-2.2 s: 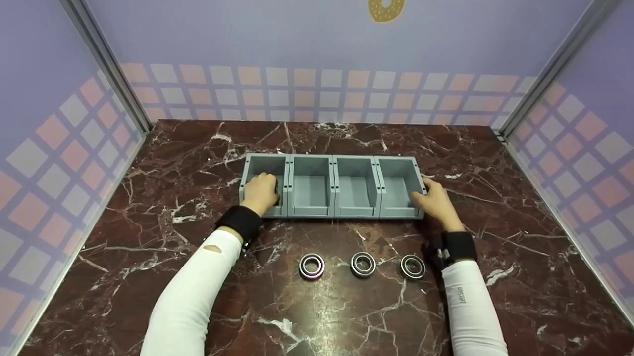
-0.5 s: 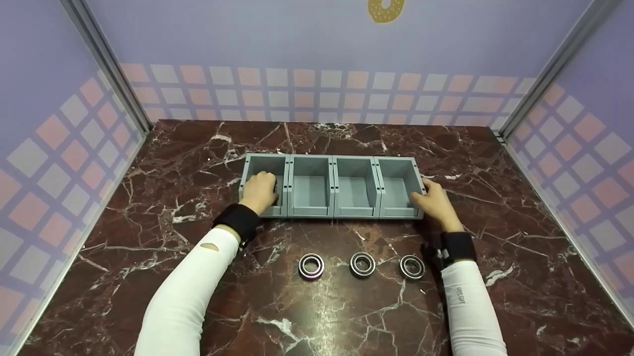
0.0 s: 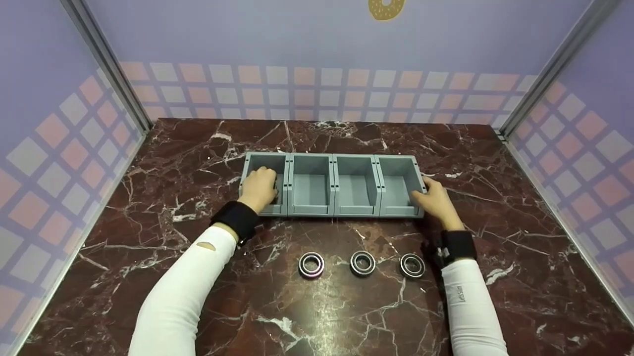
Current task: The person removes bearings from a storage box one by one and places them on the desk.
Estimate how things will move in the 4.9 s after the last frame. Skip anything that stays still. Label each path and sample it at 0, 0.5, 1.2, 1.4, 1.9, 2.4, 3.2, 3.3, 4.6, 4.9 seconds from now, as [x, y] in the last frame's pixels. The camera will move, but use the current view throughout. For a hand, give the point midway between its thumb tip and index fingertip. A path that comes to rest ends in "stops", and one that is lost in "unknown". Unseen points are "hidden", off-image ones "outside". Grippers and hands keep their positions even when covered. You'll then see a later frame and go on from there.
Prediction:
black and silver ball bearing: [268, 185] [268, 183] [266, 183] [266, 184] [265, 189] [262, 195] [259, 210] [259, 211] [259, 238] [259, 245]
left hand: [271, 183] [271, 183] [271, 181] [270, 182] [271, 187] [270, 194] [267, 209] [267, 210] [267, 238] [269, 244]

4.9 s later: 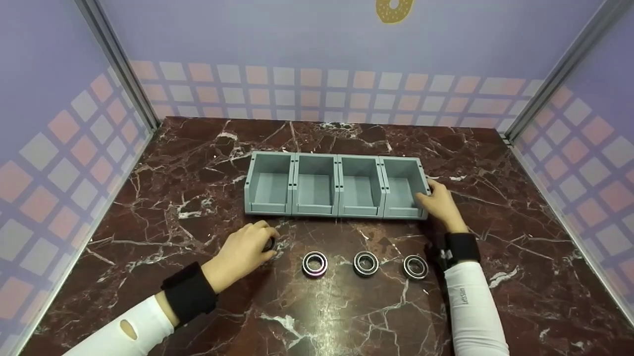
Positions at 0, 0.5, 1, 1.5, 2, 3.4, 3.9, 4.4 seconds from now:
black and silver ball bearing: [263, 243] [263, 251] [263, 257] [262, 261] [262, 263] [261, 264] [261, 263] hidden
left hand: [273, 242] [271, 251] [272, 256] [271, 260] stops

